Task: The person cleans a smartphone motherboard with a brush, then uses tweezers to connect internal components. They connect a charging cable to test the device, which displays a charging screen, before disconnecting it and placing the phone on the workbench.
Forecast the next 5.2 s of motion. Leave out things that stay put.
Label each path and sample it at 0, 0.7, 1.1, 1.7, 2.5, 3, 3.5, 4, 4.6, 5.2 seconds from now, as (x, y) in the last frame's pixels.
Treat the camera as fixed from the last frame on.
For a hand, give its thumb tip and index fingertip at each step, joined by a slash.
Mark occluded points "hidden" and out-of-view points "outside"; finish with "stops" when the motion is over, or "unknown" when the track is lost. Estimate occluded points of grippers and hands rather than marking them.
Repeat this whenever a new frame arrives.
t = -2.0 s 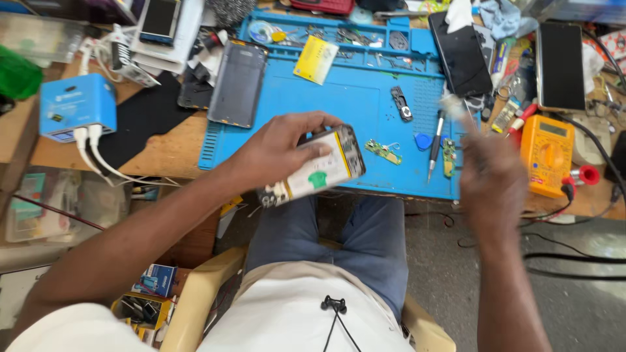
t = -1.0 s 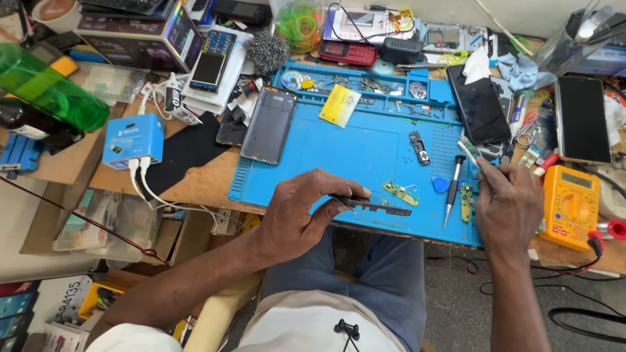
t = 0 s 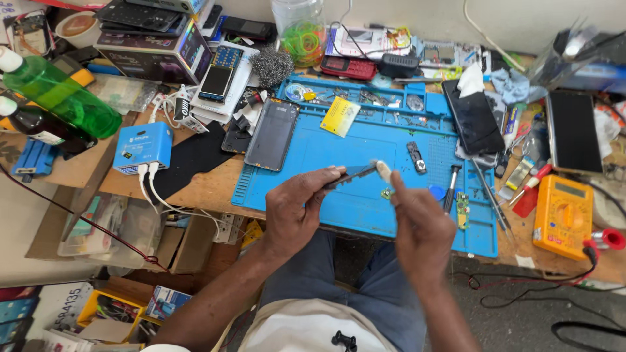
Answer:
opened smartphone with exposed battery: (344, 177) (351, 184) (357, 178) (337, 207) (356, 212) (358, 214) stops
green and white toothbrush: (398, 193) (394, 191) (426, 177) (490, 195) stops
small green circuit board: (388, 195) (388, 195) (388, 195) (388, 195) (411, 188) (371, 185) stops
left hand: (328, 186)/(334, 170) (341, 188)/(350, 172) (342, 185)/(352, 173) (336, 189)/(339, 169) (360, 193)/(360, 170) (365, 196)/(359, 168) (365, 197)/(361, 169) (366, 199)/(364, 171) stops
right hand: (394, 201)/(394, 175) (390, 201)/(391, 178) (414, 191)/(413, 168) (430, 201)/(434, 193) (434, 201)/(441, 190) (396, 192)/(399, 183) (388, 192)/(390, 183) (384, 187)/(384, 178) (383, 188)/(381, 173) (374, 192)/(379, 177)

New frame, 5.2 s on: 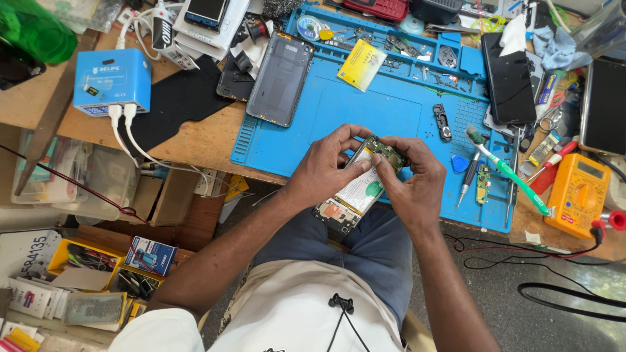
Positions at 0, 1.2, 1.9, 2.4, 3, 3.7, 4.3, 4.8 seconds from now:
small green circuit board: (387, 154) (388, 149) (385, 154) (386, 153) (376, 144) (374, 141) (377, 142) (384, 149)
left hand: (370, 164)/(369, 136) (370, 162)/(374, 145) (365, 163)/(371, 150) (363, 159)/(373, 149) (361, 158)/(376, 140) (363, 145)/(376, 145) (367, 139)/(368, 147) (369, 143)/(366, 147)

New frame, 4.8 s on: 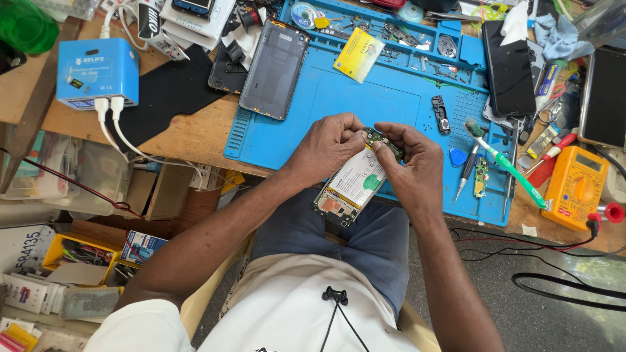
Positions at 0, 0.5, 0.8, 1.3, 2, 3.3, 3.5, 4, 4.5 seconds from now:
opened smartphone with exposed battery: (357, 178) (357, 180) (355, 180) (353, 181) (367, 185) (337, 138) (345, 145) (345, 148) (345, 151)
green and white toothbrush: (506, 164) (506, 164) (506, 164) (506, 164) (506, 164) (543, 151) stops
small green circuit board: (382, 142) (382, 140) (379, 142) (380, 144) (387, 144) (377, 153) (379, 152) (383, 154) (385, 155)
long metal tweezers: (511, 171) (511, 171) (511, 171) (511, 171) (511, 171) (511, 171) (511, 159) (515, 153) (460, 118)
left hand: (366, 135)/(363, 140) (369, 140)/(365, 142) (369, 142)/(364, 144) (367, 143)/(362, 144) (375, 144)/(372, 144) (355, 173)/(375, 124) (359, 177)/(375, 131) (352, 186)/(376, 131) (353, 191)/(378, 134)
right hand: (376, 145)/(378, 126) (379, 147)/(374, 124) (382, 150)/(380, 122) (374, 147)/(375, 121) (387, 146)/(383, 116) (511, 178)/(521, 178) (499, 183)/(510, 166) (473, 159)/(484, 154) (420, 135)/(440, 125)

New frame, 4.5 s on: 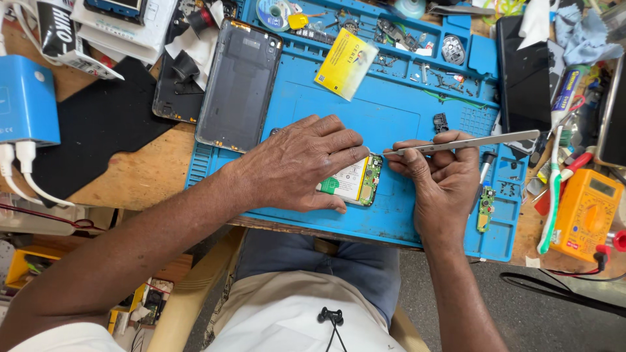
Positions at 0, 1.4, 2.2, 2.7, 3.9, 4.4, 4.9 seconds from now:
long metal tweezers: (462, 144) (460, 145) (459, 147) (458, 143) (386, 108) (383, 131) (400, 138)
left hand: (336, 219)/(363, 153) (337, 222)/(363, 154) (338, 216)/(367, 172) (322, 211)/(331, 136) (308, 203)/(304, 140) stops
right hand: (412, 151)/(436, 139) (412, 152)/(435, 142) (408, 154)/(434, 146) (406, 151)/(431, 140) (344, 128)/(360, 111) (344, 138)/(355, 127) (359, 143)/(370, 134)

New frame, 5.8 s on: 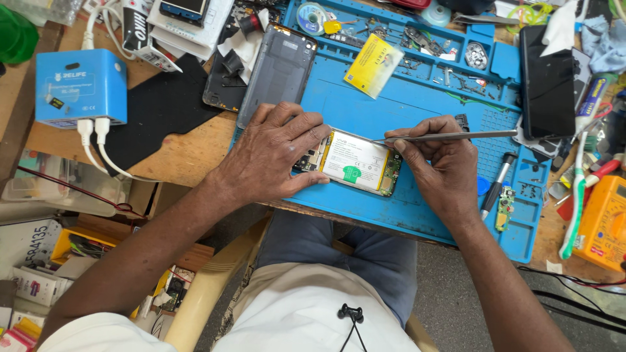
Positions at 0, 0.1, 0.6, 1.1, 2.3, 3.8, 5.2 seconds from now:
long metal tweezers: (448, 136) (454, 138) (471, 143) (484, 175) (471, 171) stops
left hand: (328, 184)/(325, 130) (327, 185)/(324, 131) (346, 190)/(362, 135) (362, 196)/(386, 148) (360, 197)/(388, 156) stops
right hand: (401, 144)/(413, 134) (405, 145)/(420, 136) (422, 148)/(437, 141) (432, 169)/(447, 163) (422, 165)/(432, 163) (425, 165)/(436, 163) (425, 165)/(437, 162)

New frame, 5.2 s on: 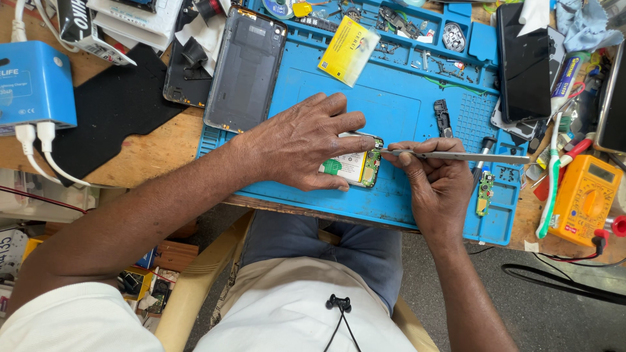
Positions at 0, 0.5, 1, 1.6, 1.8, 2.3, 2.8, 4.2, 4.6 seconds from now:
opened smartphone with exposed battery: (329, 155) (329, 155) (329, 155) (329, 155) (329, 155) (325, 156) (342, 166) (340, 172) (339, 173)
small green circuit board: (372, 163) (372, 163) (372, 163) (372, 163) (372, 163) (374, 151) (385, 140) (386, 150) (386, 150)
long metal tweezers: (454, 155) (454, 154) (456, 155) (455, 159) (466, 154) (481, 163) (456, 159) (455, 125) (463, 134)
left hand: (344, 194)/(371, 145) (344, 194)/(371, 144) (343, 196)/(370, 147) (344, 194)/(372, 146) (343, 191)/(366, 128) (360, 147)/(364, 134) (369, 142)/(375, 128) (371, 143)/(372, 135) (372, 140)/(371, 135)
right hand: (406, 154)/(419, 150) (406, 154)/(418, 149) (407, 152)/(421, 149) (404, 155)/(415, 152) (415, 150)/(432, 145) (428, 153)/(444, 148) (406, 146)/(416, 139) (422, 128)/(431, 116) (417, 135)/(430, 128)

